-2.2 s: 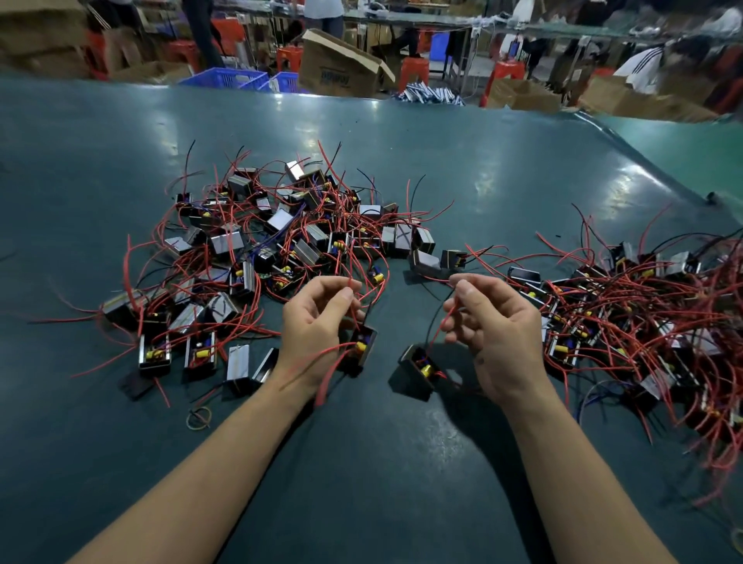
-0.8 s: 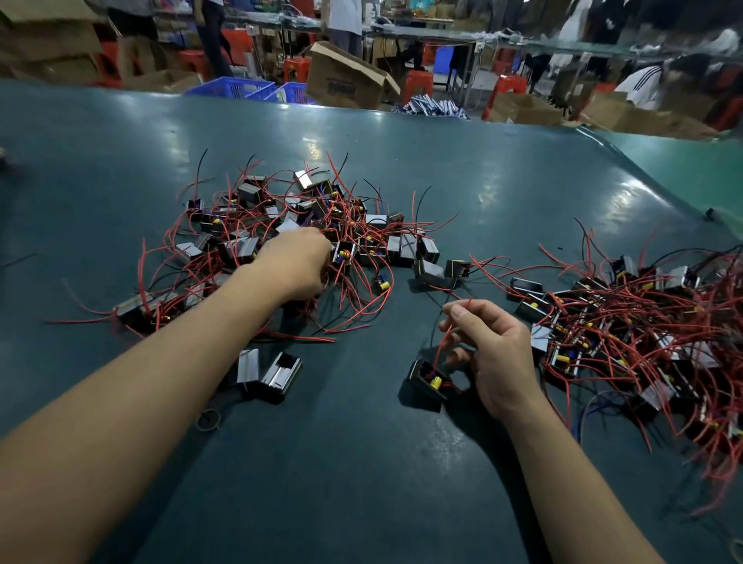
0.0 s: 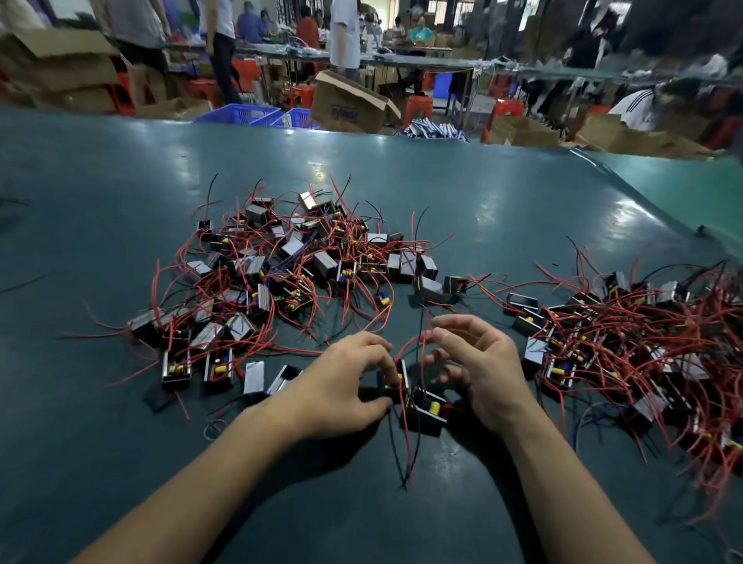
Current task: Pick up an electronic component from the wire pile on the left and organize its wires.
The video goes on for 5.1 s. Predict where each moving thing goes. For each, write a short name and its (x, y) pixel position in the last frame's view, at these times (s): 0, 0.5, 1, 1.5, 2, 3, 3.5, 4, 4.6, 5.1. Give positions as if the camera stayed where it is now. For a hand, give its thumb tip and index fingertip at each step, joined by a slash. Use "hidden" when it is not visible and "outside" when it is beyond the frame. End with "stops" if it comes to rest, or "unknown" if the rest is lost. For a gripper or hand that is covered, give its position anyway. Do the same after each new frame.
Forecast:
black component with yellow part and red wires: (427, 410) (426, 406) (427, 405) (429, 412) (422, 415) (408, 422) (405, 427) (400, 418) (393, 415) (393, 416)
black metal-cased component with red and black wires: (397, 379) (380, 384) (361, 389) hidden hidden (379, 410) (378, 408) (373, 404) (365, 405) (365, 408)
left hand: (391, 395)/(397, 381) (399, 380)/(401, 373) (385, 334)/(389, 319) (434, 401)/(415, 401) (437, 458)/(444, 461) (406, 334)/(410, 330) (413, 339)/(420, 336) (409, 334)/(413, 333) (395, 336)/(398, 336) (407, 335)/(406, 338)
right hand: (433, 332)/(433, 326) (434, 331)/(432, 321) (440, 328)/(443, 317) (440, 327)/(443, 316) (439, 329)/(440, 323) (422, 326)/(429, 322) (419, 328)/(420, 328) (424, 326)/(426, 330) (421, 326)/(419, 330) (418, 326)/(418, 332)

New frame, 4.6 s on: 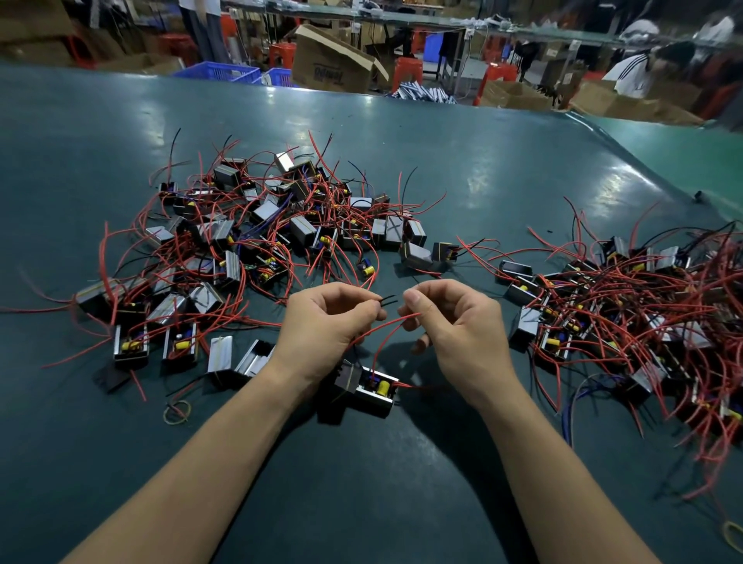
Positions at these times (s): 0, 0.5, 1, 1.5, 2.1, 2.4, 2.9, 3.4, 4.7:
left hand: (379, 306)/(381, 305) (391, 304)/(390, 308) (384, 304)/(386, 308) (391, 317)/(393, 317) (382, 299)/(385, 304) (384, 302)/(388, 305) (384, 311)/(388, 313) (393, 319)/(394, 322) (388, 315)/(392, 318)
right hand: (407, 295)/(405, 299) (403, 295)/(404, 301) (402, 295)/(400, 301) (398, 306)/(397, 304) (405, 310)/(410, 279) (397, 302)/(395, 299) (411, 311)/(407, 293) (408, 312)/(398, 307) (402, 312)/(399, 314)

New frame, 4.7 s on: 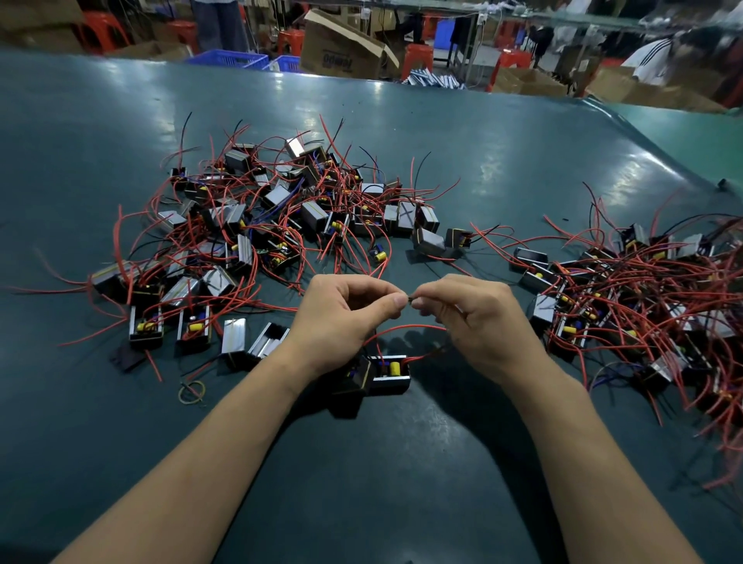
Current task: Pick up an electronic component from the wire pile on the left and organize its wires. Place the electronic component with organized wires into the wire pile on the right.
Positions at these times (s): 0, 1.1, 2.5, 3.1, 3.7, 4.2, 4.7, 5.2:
black component with yellow part and red wires: (389, 373) (386, 365) (384, 341) (373, 329) hidden hidden hidden hidden
black metal-cased component with red and black wires: (355, 377) (361, 381) (349, 348) hidden hidden hidden hidden hidden
left hand: (402, 300)/(406, 302) (418, 318)/(394, 317) (334, 270)/(322, 285) (402, 296)/(407, 290) (390, 284)/(395, 277) (397, 291)/(401, 278) (401, 290)/(404, 272) (392, 283)/(398, 273)
right hand: (416, 297)/(412, 298) (451, 271)/(453, 280) (457, 262)/(444, 266) (440, 274)/(431, 268) (423, 287)/(422, 279) (420, 281)/(423, 275) (427, 275)/(421, 272) (429, 270)/(422, 272)

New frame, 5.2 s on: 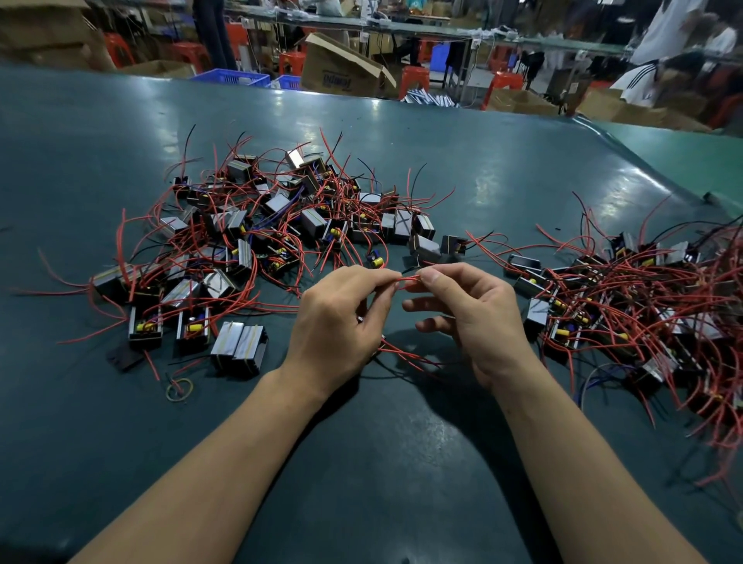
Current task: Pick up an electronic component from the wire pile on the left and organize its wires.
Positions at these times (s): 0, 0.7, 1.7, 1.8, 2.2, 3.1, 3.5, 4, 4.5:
left hand: (388, 283)/(394, 274) (387, 277)/(388, 273) (325, 244)/(341, 259) (324, 238)/(338, 257) (397, 283)/(388, 290) (375, 278)/(384, 263) (367, 272)/(371, 273) (384, 279)/(388, 277) (390, 285)/(397, 278)
right hand: (424, 272)/(418, 274) (418, 278)/(416, 268) (435, 270)/(433, 275) (435, 270)/(433, 275) (437, 270)/(434, 275) (443, 264)/(445, 267) (429, 288)/(429, 295) (414, 282)/(411, 275) (416, 282)/(408, 279)

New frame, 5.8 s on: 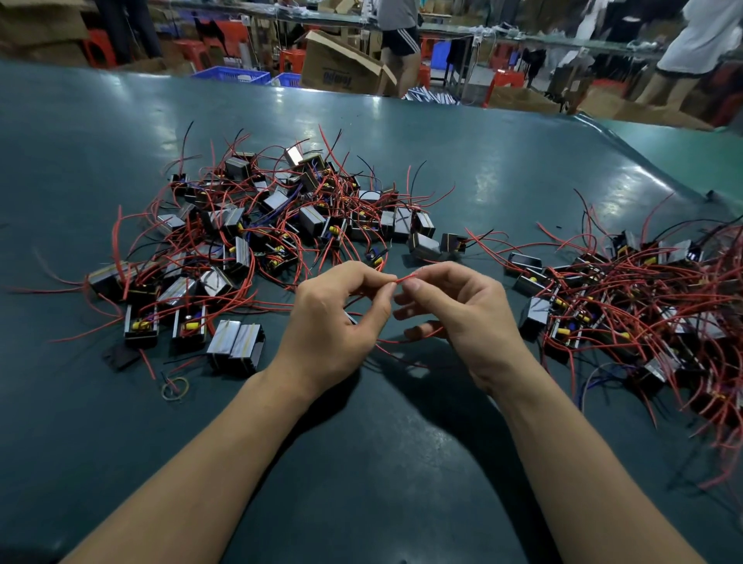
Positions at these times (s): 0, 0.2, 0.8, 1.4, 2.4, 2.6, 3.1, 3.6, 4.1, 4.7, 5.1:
left hand: (385, 284)/(390, 281) (385, 282)/(390, 280) (381, 287)/(386, 286) (392, 284)/(394, 281) (391, 290)/(392, 292) (391, 290)/(393, 290) (396, 296)/(398, 298) (392, 298)/(394, 300) (393, 295)/(395, 298) (391, 294)/(393, 295) (266, 220)/(277, 194)
right hand: (404, 286)/(405, 284) (405, 283)/(401, 283) (413, 276)/(413, 276) (407, 281)/(410, 278) (410, 289)/(411, 280) (410, 289)/(411, 279) (413, 296)/(407, 304) (407, 289)/(421, 317) (408, 301)/(406, 293) (407, 283)/(413, 322) (442, 252)/(437, 248)

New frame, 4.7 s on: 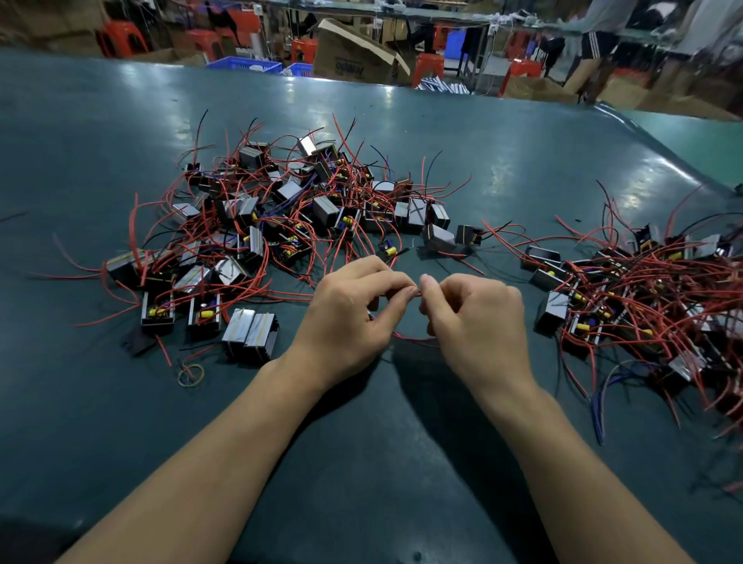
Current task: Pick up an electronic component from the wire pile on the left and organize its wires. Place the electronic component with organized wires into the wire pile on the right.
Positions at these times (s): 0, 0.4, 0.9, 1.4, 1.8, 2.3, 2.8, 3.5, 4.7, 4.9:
black component with yellow part and red wires: hidden (357, 318) (362, 327) (587, 268) (600, 258) stops
small circuit board with yellow part and red wires: (389, 250) (389, 250) (389, 250) (389, 250) (389, 250) (411, 258) (435, 267) (413, 302) (452, 274) (490, 272)
left hand: (406, 285)/(408, 286) (283, 208)/(293, 182) (241, 225)/(298, 211) (317, 222)/(330, 222) (367, 269)/(355, 238) (400, 275)/(397, 283) (364, 244)/(366, 215) (365, 266)/(343, 242) (450, 271)/(449, 247) (389, 222)/(391, 222)
right hand: (423, 274)/(428, 314) (462, 242)/(456, 238) (338, 334)/(339, 303) (552, 285)/(619, 246) (412, 275)/(417, 250) (418, 282)/(422, 250) (445, 261)/(440, 258) (436, 289)/(425, 267) (413, 278)/(430, 233) (456, 257)/(469, 257)

